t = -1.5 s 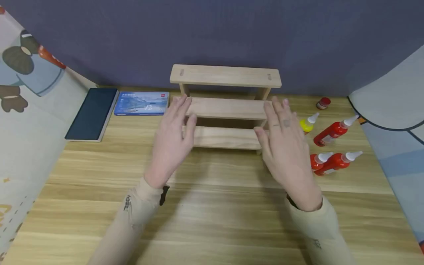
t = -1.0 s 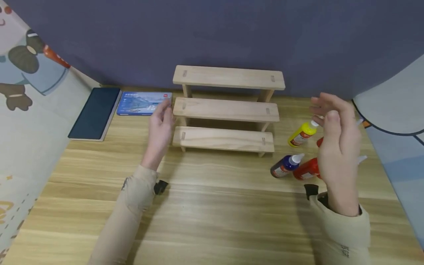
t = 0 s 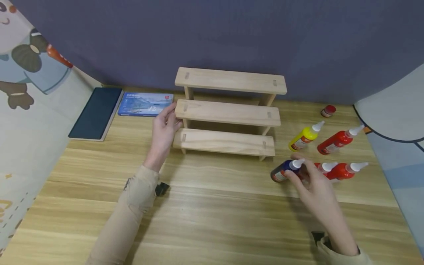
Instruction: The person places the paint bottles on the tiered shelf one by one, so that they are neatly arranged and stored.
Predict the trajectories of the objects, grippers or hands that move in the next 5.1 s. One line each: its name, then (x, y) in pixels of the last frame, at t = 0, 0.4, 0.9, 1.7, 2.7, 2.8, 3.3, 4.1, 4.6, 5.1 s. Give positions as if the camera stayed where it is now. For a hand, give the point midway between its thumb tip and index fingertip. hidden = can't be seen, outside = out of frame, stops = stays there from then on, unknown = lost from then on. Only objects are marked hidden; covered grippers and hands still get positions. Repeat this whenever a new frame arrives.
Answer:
dark blue paint bottle: (286, 170) (286, 170) (286, 170) (289, 157) (287, 126) (286, 124) (285, 112) (278, 104) stops
right hand: (292, 164) (289, 166) (290, 167) (296, 153) (295, 119) (294, 116) (292, 101) (286, 93) (284, 91) (302, 95)

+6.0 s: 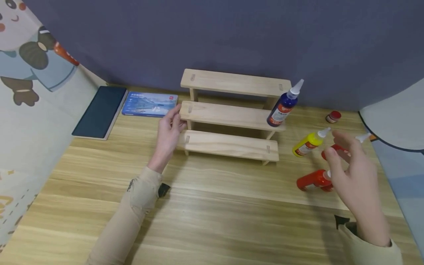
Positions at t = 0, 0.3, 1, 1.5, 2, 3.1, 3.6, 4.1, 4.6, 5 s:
orange-red paint bottle: (315, 180) (315, 180) (315, 180) (317, 180) (316, 180) (314, 176) (311, 167) (303, 157) (293, 148) (283, 145)
right hand: (334, 138) (333, 150) (325, 165) (325, 173) (324, 177) (324, 172) (321, 164) (315, 151) (303, 140) (294, 134)

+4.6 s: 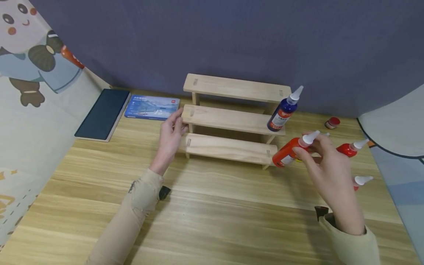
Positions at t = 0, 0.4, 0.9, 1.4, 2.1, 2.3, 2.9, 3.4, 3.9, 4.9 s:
orange-red paint bottle: (292, 151) (283, 147) (270, 135) (259, 128) (248, 121) (245, 116) (239, 110) stops
right hand: (303, 144) (294, 138) (279, 126) (267, 120) (254, 109) (250, 105) (243, 98) (240, 97) (239, 97) (263, 107)

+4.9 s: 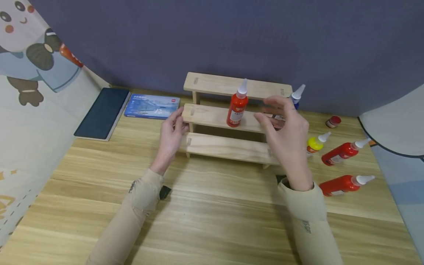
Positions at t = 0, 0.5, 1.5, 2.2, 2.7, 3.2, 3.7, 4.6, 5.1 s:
right hand: (265, 106) (279, 110) (327, 106) (338, 118) (333, 128) (324, 132) (321, 136) (317, 143) (317, 144)

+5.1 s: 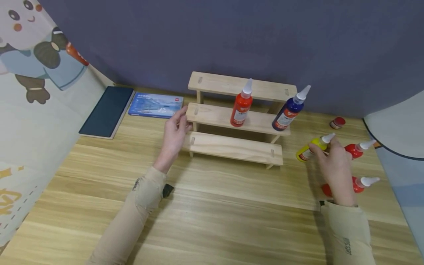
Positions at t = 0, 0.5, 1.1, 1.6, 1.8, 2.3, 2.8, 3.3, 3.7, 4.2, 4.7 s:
yellow paint bottle: (313, 148) (312, 148) (313, 148) (313, 147) (313, 146) (306, 148) (301, 149) (292, 149) (286, 149) (280, 147) (272, 147)
right hand: (320, 145) (320, 145) (322, 143) (322, 142) (321, 143) (316, 145) (310, 145) (300, 145) (293, 145) (288, 143) (278, 140)

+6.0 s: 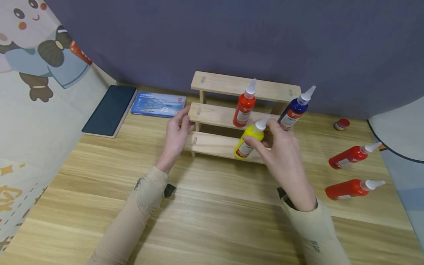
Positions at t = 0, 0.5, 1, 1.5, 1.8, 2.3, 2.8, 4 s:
yellow paint bottle: (250, 141) (242, 137) (233, 131) (226, 127) (222, 124) (217, 118) (210, 113) (203, 101)
right hand: (253, 134) (244, 131) (234, 124) (226, 120) (221, 117) (215, 110) (207, 103) (198, 92)

